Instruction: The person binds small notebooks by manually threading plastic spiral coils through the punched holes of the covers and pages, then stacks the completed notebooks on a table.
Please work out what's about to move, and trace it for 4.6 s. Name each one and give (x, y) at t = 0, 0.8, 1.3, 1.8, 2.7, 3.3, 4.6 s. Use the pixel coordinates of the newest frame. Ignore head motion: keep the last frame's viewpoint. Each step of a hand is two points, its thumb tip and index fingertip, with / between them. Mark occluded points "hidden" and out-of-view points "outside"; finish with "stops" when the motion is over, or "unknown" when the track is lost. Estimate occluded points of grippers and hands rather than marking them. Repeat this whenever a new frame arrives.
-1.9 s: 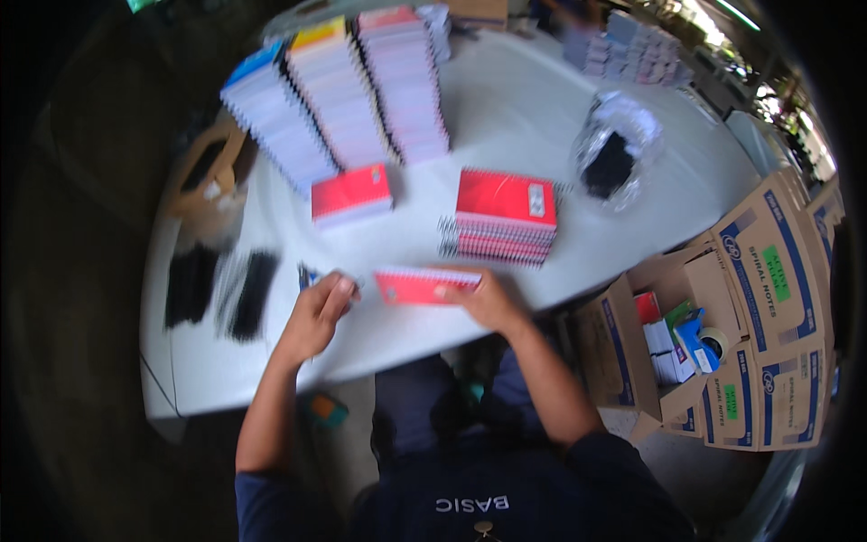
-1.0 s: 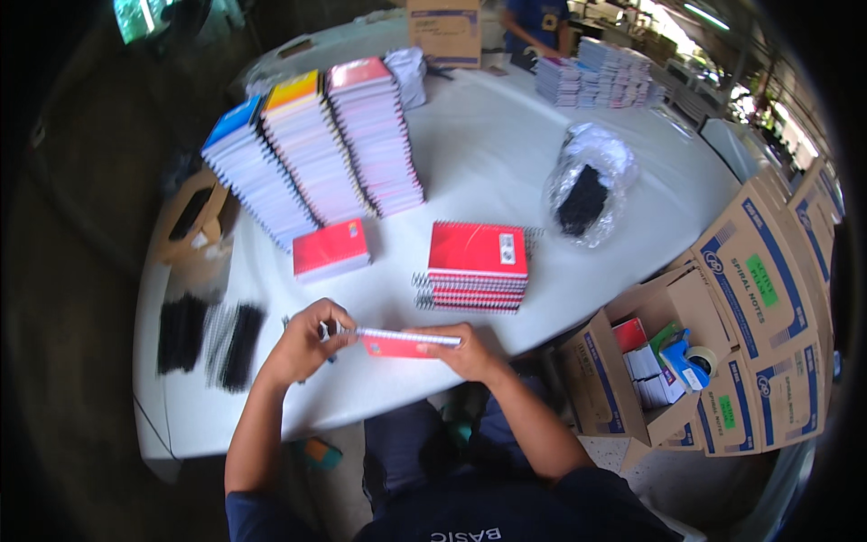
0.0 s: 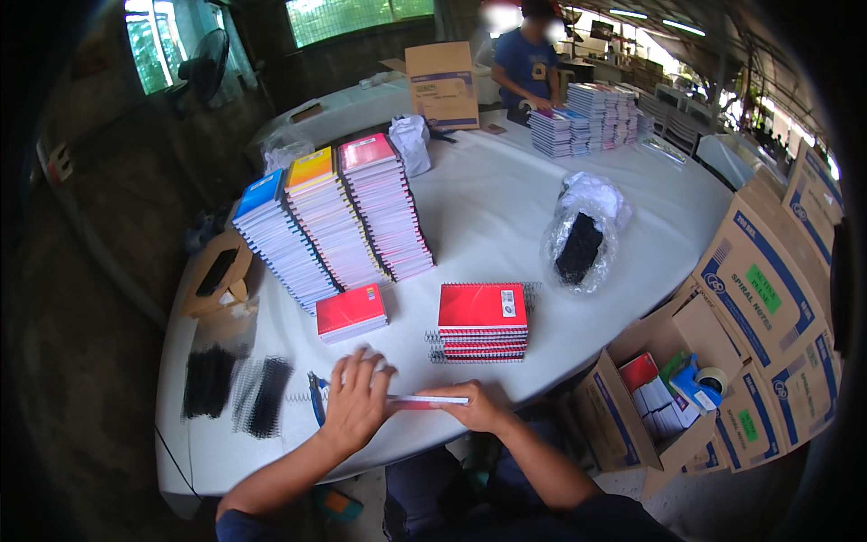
red notebook: (423, 402) (411, 434) (410, 440) (396, 436) (425, 415) (481, 317) (479, 305)
red notebook: (349, 308) (349, 308) (349, 308) (349, 308) (349, 308) (349, 308) (417, 376)
black spiral coil: (345, 397) (356, 421) (361, 416) (372, 427) (383, 416) (478, 319) (470, 331)
left hand: (403, 405)/(382, 365) (426, 481)/(383, 437) (431, 475)/(383, 421) (429, 459)/(377, 408) (431, 421)/(432, 407) (445, 341)/(440, 315) (347, 390)/(346, 367)
right hand: (433, 407)/(421, 393) (418, 442)/(397, 424) (413, 447)/(392, 427) (405, 441)/(385, 421) (411, 424)/(406, 417) (509, 331)/(502, 313) (427, 395)/(418, 375)

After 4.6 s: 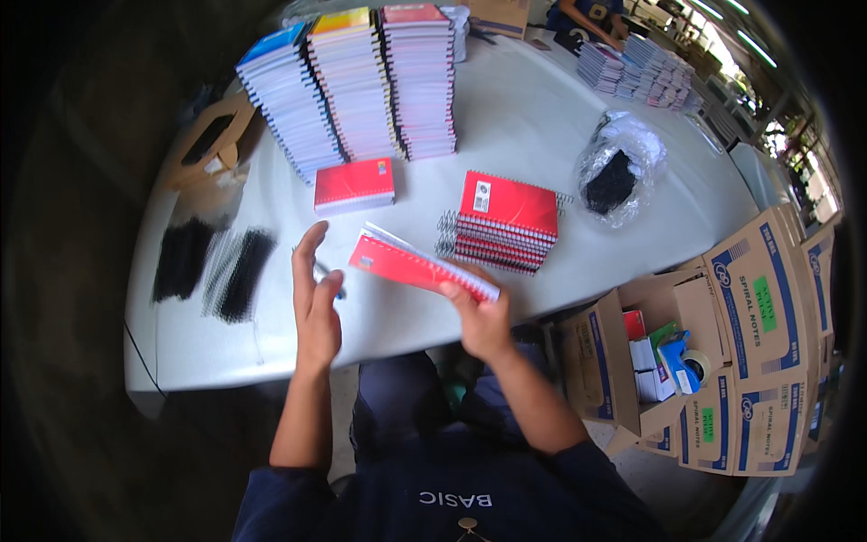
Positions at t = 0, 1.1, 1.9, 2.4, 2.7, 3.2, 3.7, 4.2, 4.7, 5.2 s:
red notebook: (420, 267) (427, 279) (424, 278) (422, 281) (422, 283) (421, 281) (418, 285) (416, 303) (402, 327) (401, 331)
black spiral coil: hidden hidden hidden hidden (229, 267) (341, 273) (338, 263) (337, 265) (343, 295) (345, 304)
left hand: (342, 270)/(343, 242) (495, 515)/(542, 513) (262, 246)/(249, 249) (278, 249)/(266, 245) (254, 237)/(241, 239) (361, 267)/(360, 293) (364, 258)/(358, 268) (405, 365)/(382, 298) (389, 321)/(311, 255) (415, 380)/(382, 308)
right hand: (434, 290)/(428, 264) (435, 285)/(429, 268) (436, 288)/(428, 270) (434, 290)/(423, 270) (432, 291)/(421, 269) (434, 287)/(425, 270) (433, 293)/(422, 275) (427, 312)/(416, 292) (425, 331)/(407, 315) (416, 334)/(399, 316)

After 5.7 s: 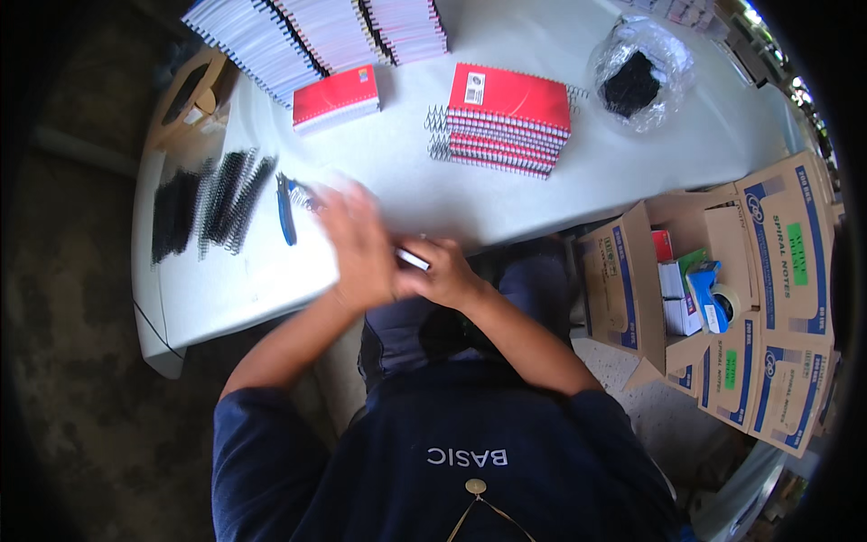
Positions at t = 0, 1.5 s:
red notebook: (404, 255) (408, 223)
black spiral coil: (339, 220) (364, 216)
left hand: (427, 314)/(376, 227) (414, 233)/(416, 197)
right hand: (395, 262)/(377, 230) (393, 233)/(387, 211)

